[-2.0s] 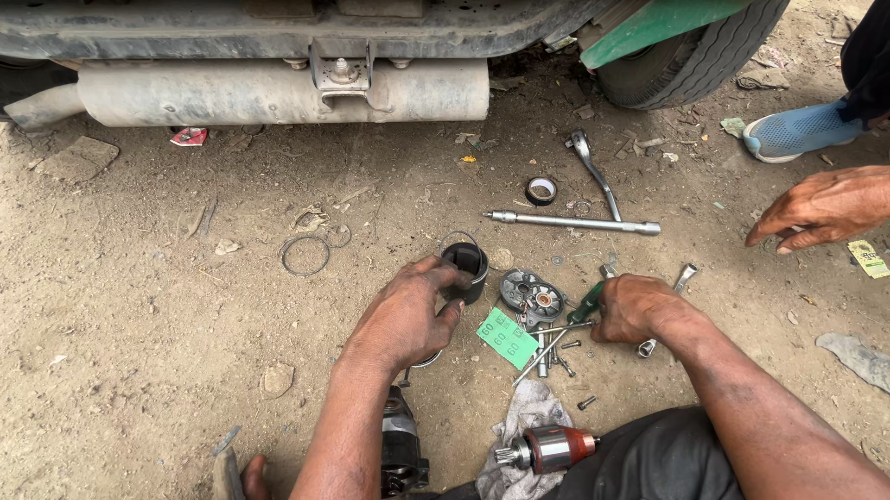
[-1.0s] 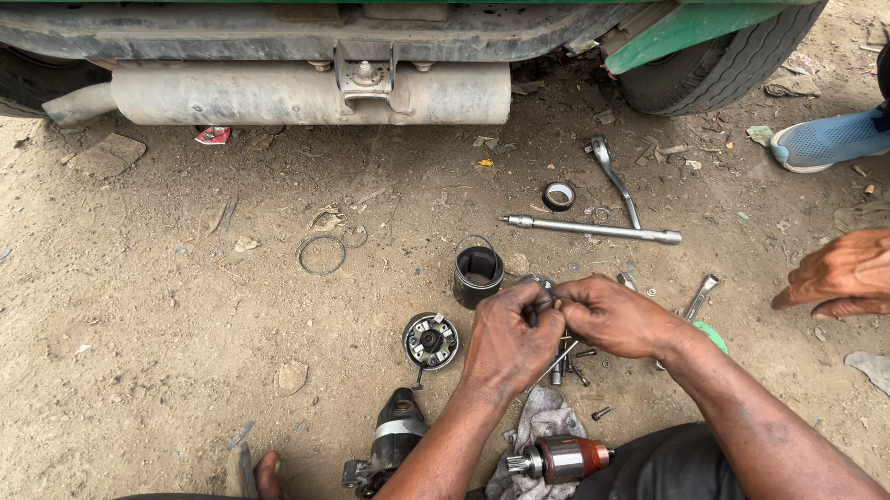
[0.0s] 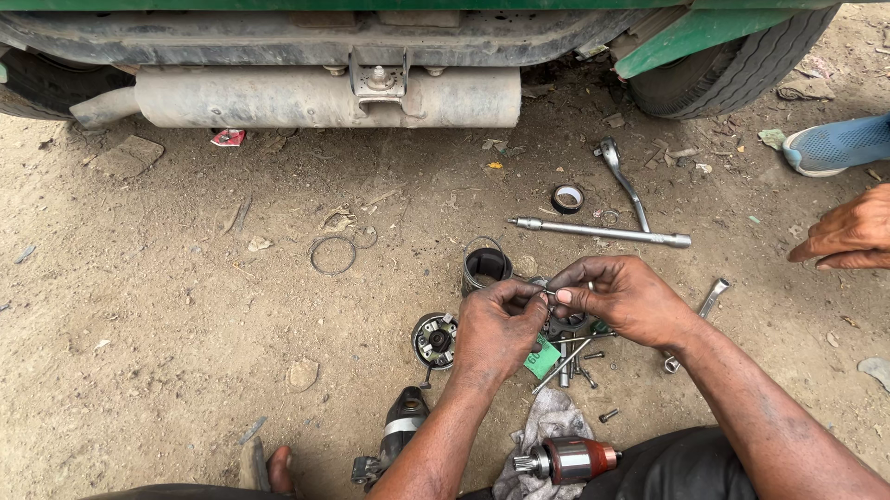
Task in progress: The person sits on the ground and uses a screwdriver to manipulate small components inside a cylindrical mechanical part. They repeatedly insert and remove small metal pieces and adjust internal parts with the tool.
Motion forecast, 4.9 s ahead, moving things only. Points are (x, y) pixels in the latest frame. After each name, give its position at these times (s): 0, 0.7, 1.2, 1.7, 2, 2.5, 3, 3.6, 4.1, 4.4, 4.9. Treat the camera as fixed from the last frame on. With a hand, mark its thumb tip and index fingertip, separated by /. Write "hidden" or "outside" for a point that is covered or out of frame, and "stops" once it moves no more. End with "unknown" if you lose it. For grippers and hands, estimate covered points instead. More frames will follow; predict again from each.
small metal screw with washer: (548, 292) (544, 270) hidden hidden hidden (527, 284) (544, 281) (536, 277) (529, 282) (520, 281) hidden
left hand: (544, 299)/(543, 301) (539, 302)/(544, 272) (513, 283)/(521, 270) (516, 289)/(525, 280) (555, 330)/(544, 295) (527, 300)/(525, 292) (535, 292)/(541, 287) (535, 289)/(536, 295) (527, 287)/(527, 287) (515, 278)/(522, 288) (505, 279)/(508, 288)
right hand: (562, 298)/(552, 290) (553, 278)/(549, 268) (566, 312)/(561, 299) (566, 318)/(559, 302) (563, 332)/(569, 312) (575, 355)/(574, 335) (558, 292)/(560, 277) (550, 287)/(554, 272) (536, 297)/(540, 268) (528, 299)/(531, 270) (525, 309)/(517, 288)

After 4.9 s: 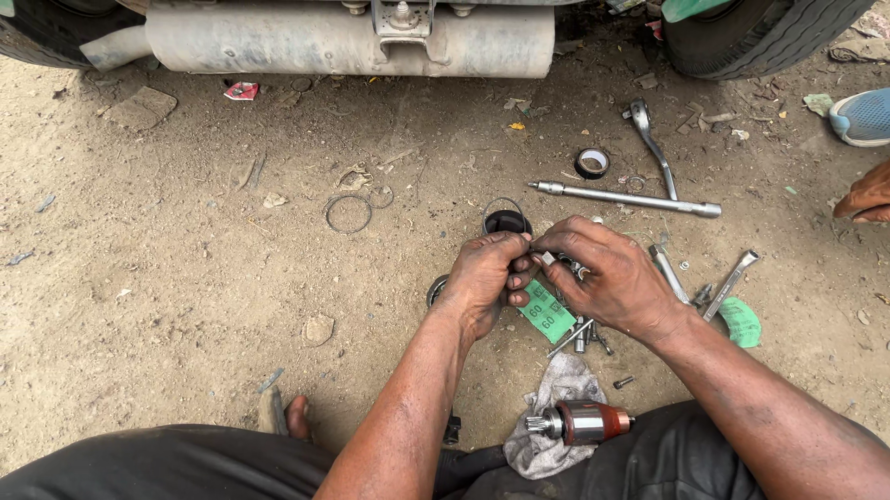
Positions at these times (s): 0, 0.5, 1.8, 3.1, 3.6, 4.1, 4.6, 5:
round brush holder end cap: (438, 290) (438, 290) (492, 219) (518, 230) (518, 229) (523, 236) (527, 241) (536, 258)
left hand: (527, 240)/(530, 249) (462, 274)/(462, 254) (492, 222)/(479, 185) (496, 238)/(517, 195) (507, 228)/(519, 189) (530, 241)/(537, 207) (519, 256)/(540, 205) (526, 273)/(549, 217)
right hand: (547, 270)/(540, 248) (550, 266)/(547, 254) (550, 301)/(545, 283) (563, 291)/(554, 270) (567, 286)/(563, 270) (576, 288)/(561, 266) (583, 287)/(565, 265) (568, 259)/(569, 241)

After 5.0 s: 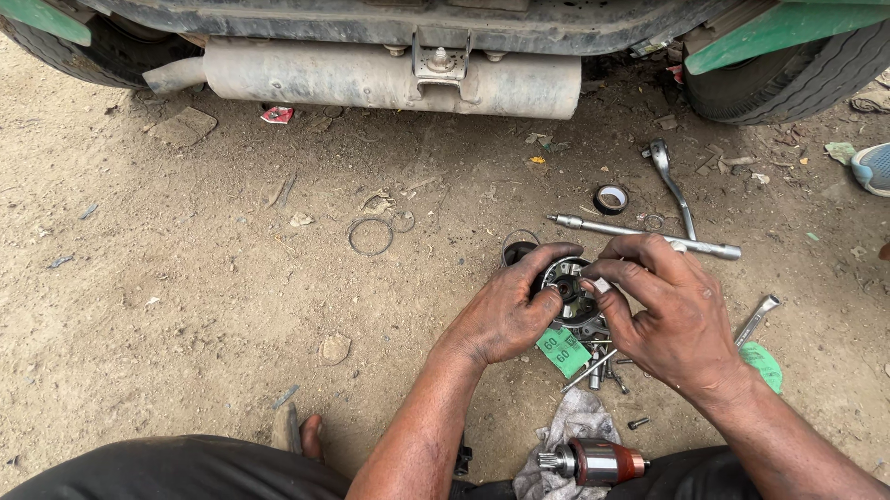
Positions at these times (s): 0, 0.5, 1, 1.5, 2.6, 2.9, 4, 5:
round brush holder end cap: (569, 290) (571, 292) (564, 301) (562, 319) (543, 334) (544, 341) (551, 346) (551, 344)
green-handled screwdriver: (609, 354) (609, 354) (609, 354) (609, 354) (650, 331) (710, 297) (622, 246) (632, 253)
left hand: (550, 302)/(573, 249) (565, 306)/(576, 251) (564, 306)/(567, 269) (556, 319)/(563, 286) (533, 313)/(548, 307) (540, 322)/(566, 316) (546, 326)/(572, 323) (549, 323)/(576, 322)
right hand: (592, 291)/(593, 273) (588, 301)/(585, 279) (601, 312)/(567, 281) (612, 312)/(561, 293) (675, 329)/(643, 318) (732, 285)/(712, 262) (608, 225)/(630, 169) (610, 220)/(607, 174)

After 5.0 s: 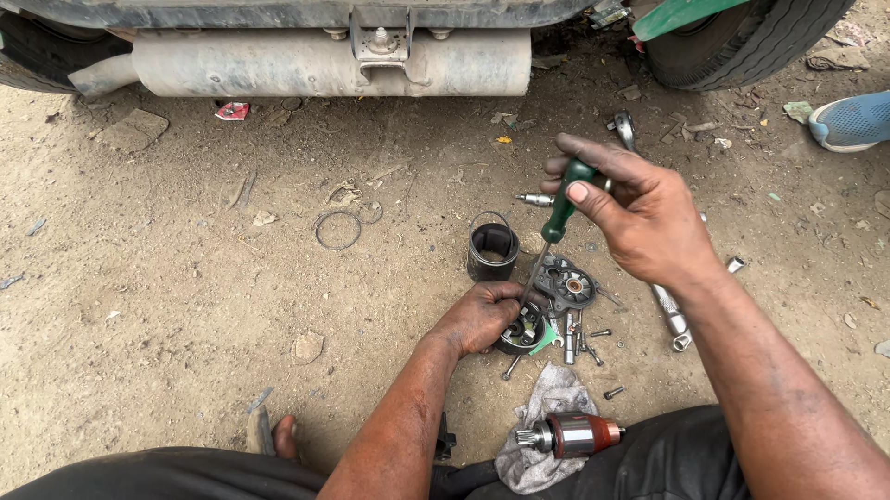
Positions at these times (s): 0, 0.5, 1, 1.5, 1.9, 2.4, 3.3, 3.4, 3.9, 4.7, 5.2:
green-handled screwdriver: (555, 229) (561, 224) (567, 226) (569, 229) (570, 230) (565, 230) (558, 233) (562, 236) stops
right hand: (558, 197)/(553, 149) (563, 192)/(564, 143) (574, 195)/(575, 149) (576, 200)/(568, 148) (566, 200)/(569, 150) (570, 198)/(566, 147) (561, 212)/(559, 157) (557, 218)/(559, 159) (558, 204)/(552, 145) (558, 209)/(555, 148) (553, 223)/(561, 153)

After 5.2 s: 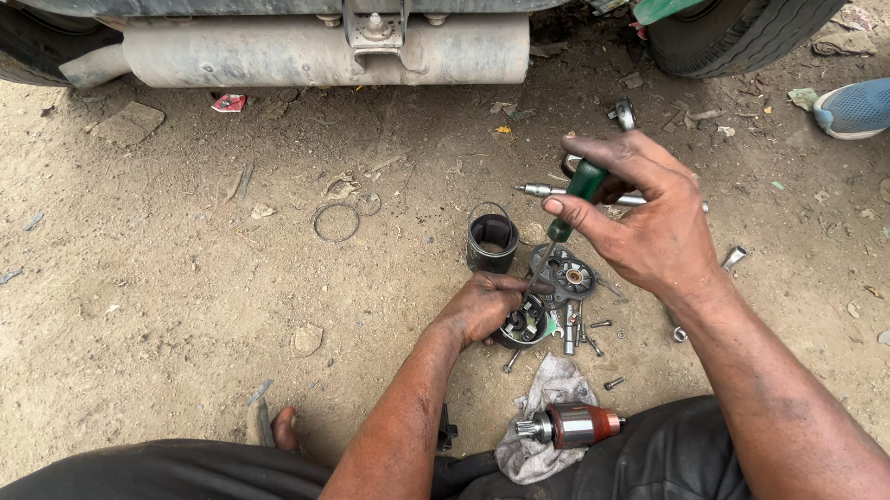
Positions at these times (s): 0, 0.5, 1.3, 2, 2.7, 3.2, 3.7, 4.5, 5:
round brush holder end cap: (521, 321) (480, 305) (453, 303) (419, 303) stops
green-handled screwdriver: (560, 228) (634, 275) (706, 286) stops
grey oval metal cover plate: (565, 274) (565, 274) (565, 274) (554, 273) (542, 284) (540, 281) (577, 251) (565, 262) (565, 262)
left hand: (522, 300)/(547, 291) (472, 304)/(499, 286) (463, 314)/(467, 279) (520, 241)/(519, 225) (505, 239)/(508, 233) (500, 239)/(505, 234) (485, 295)/(492, 296) (470, 242)/(475, 240) (527, 263)/(521, 259)
right hand: (554, 216)/(563, 145) (613, 288)/(593, 261) (579, 318)/(582, 309) (552, 292)/(578, 234) (569, 254)/(577, 251) (542, 286)/(552, 272) (576, 251)/(586, 238) (515, 311)/(503, 302) (545, 265)/(541, 253)

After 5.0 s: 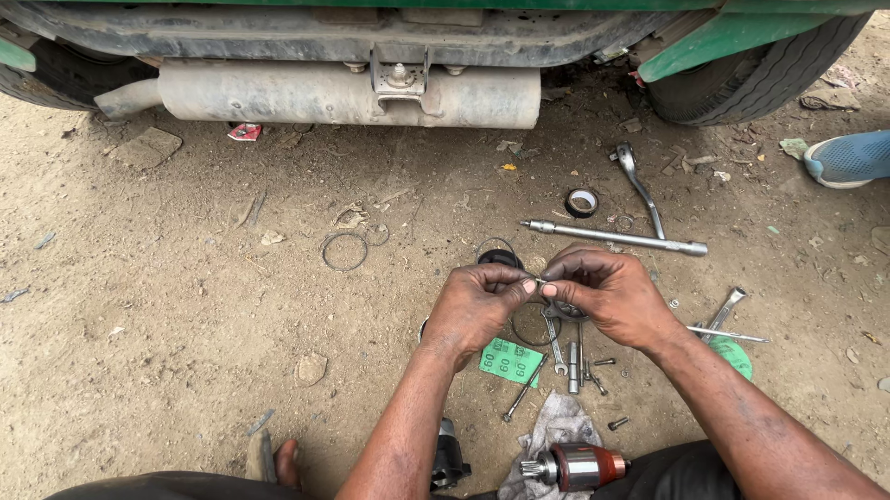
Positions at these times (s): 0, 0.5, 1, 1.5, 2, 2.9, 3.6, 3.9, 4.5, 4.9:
small metal screw: (538, 281) (541, 285) (538, 280) (528, 279) (533, 288) hidden hidden (506, 279) (535, 264) (535, 266)
left hand: (534, 291)/(528, 287) (537, 300)/(534, 295) (530, 287)/(528, 286) (524, 284)/(524, 284) (528, 291)/(528, 294) (521, 261)/(525, 294) (523, 264)/(527, 291) (498, 279)/(516, 264) (528, 275)/(534, 248) (534, 272)/(537, 245)
right hand: (551, 293)/(546, 281) (550, 298)/(542, 290) (542, 302)/(539, 274) (542, 298)/(537, 270) (541, 300)/(541, 288) (532, 293)/(541, 248) (536, 291)/(544, 246) (565, 267)/(557, 254) (543, 279)/(544, 272) (545, 277)/(545, 270)

